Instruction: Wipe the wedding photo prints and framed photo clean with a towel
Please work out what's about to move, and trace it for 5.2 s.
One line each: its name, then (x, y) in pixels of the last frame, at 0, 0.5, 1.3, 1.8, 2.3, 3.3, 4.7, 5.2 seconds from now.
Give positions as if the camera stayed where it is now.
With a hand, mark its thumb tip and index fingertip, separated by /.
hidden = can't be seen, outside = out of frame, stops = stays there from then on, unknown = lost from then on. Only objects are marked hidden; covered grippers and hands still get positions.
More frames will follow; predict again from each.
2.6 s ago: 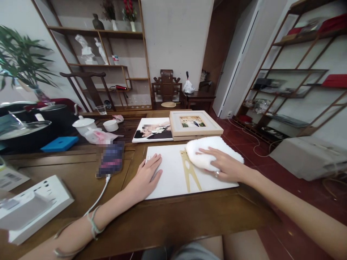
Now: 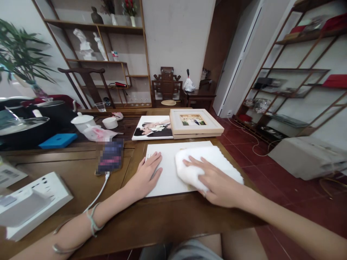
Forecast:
white folded towel: (206, 168) (195, 157) (187, 147) (192, 166) (184, 160) (182, 176) (213, 147) (221, 164)
left hand: (161, 169)/(165, 158) (160, 167)/(164, 158) (159, 167)/(164, 158) (159, 166)/(164, 157) (157, 165)/(163, 156) (152, 155)/(158, 148) (158, 168)/(163, 158) (159, 169)/(163, 158)
right hand: (202, 190)/(195, 188) (189, 177)/(181, 173) (181, 161)/(175, 160) (185, 191)/(176, 185) (176, 184)/(169, 179) (180, 207)/(171, 202) (203, 162)/(208, 162) (228, 187)/(220, 189)

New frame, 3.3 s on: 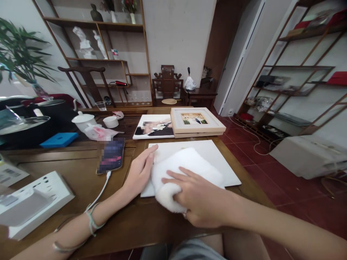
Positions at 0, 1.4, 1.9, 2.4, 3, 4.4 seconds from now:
white folded towel: (183, 176) (215, 146) (223, 163) (211, 147) (231, 180) (198, 144)
left hand: (153, 155)/(159, 148) (159, 167)/(164, 157) stops
right hand: (181, 207)/(173, 202) (204, 161)/(210, 161) (230, 187)/(222, 188) (204, 162)/(204, 163) (231, 208)/(234, 210) (186, 154)/(180, 150)

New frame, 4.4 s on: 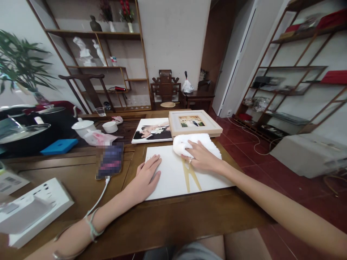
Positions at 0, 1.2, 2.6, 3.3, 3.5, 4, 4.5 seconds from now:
white folded towel: (195, 147) (183, 158) (186, 158) (186, 163) (182, 151) (186, 149) (216, 152)
left hand: (159, 172)/(163, 160) (157, 169)/(163, 159) (155, 164)/(160, 155) (159, 170)/(165, 160) (160, 173)/(165, 162) (160, 173)/(164, 162) (162, 170)/(163, 160)
right hand: (184, 157)/(178, 153) (171, 180)/(167, 174) (174, 175)/(167, 171) (177, 181)/(176, 179) (167, 156)/(169, 156) (172, 150)/(173, 146) (220, 167)/(219, 171)

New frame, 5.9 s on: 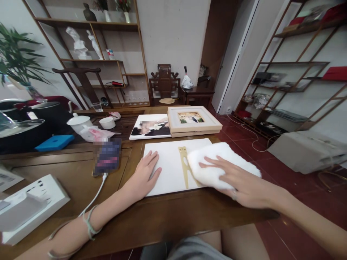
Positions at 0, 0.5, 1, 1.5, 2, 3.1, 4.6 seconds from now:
white folded towel: (221, 165) (204, 147) (207, 183) (189, 147) (190, 164) (182, 146) (209, 145)
right hand: (218, 189)/(217, 190) (193, 158)/(186, 152) (215, 217)/(209, 217) (182, 163)/(176, 161) (187, 189)/(179, 185) (168, 160)/(164, 157) (207, 155)/(198, 154)

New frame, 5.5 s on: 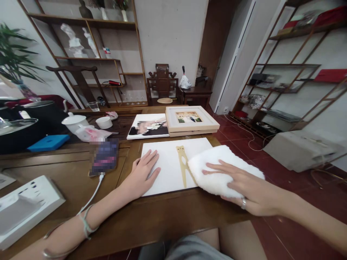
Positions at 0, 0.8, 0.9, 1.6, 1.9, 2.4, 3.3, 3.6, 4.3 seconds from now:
white folded towel: (222, 171) (219, 166) (222, 171) (194, 164) (187, 159) (187, 168) (181, 160) (184, 165) (179, 180)
left hand: (159, 169)/(160, 156) (159, 169)/(161, 156) (159, 169)/(161, 156) (155, 165)/(160, 156) (154, 164)/(159, 155) (152, 165)/(158, 155) (152, 165)/(159, 155) (152, 163)/(157, 152) (151, 157)/(155, 150)
right hand: (222, 196)/(223, 198) (215, 186)/(217, 189) (219, 191)/(217, 191) (190, 191)/(182, 187) (180, 181)/(175, 178) (180, 196)/(173, 190) (172, 185)/(168, 182) (176, 188)/(169, 184) (176, 214)/(168, 209)

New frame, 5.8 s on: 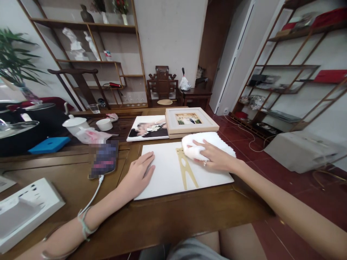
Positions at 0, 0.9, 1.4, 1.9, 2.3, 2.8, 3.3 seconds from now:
white folded towel: (207, 147) (200, 151) (190, 149) (193, 182) (179, 147) (187, 187) (173, 145)
left hand: (154, 166)/(156, 157) (154, 166)/(156, 157) (155, 166)/(156, 156) (154, 166)/(157, 157) (154, 166)/(157, 157) (153, 166)/(158, 157) (149, 159)/(152, 150)
right hand: (197, 162)/(201, 165) (188, 166)/(184, 164) (181, 167)/(185, 166) (190, 213)/(181, 210) (169, 161)/(166, 159) (181, 220)/(171, 212) (159, 158)/(157, 156)

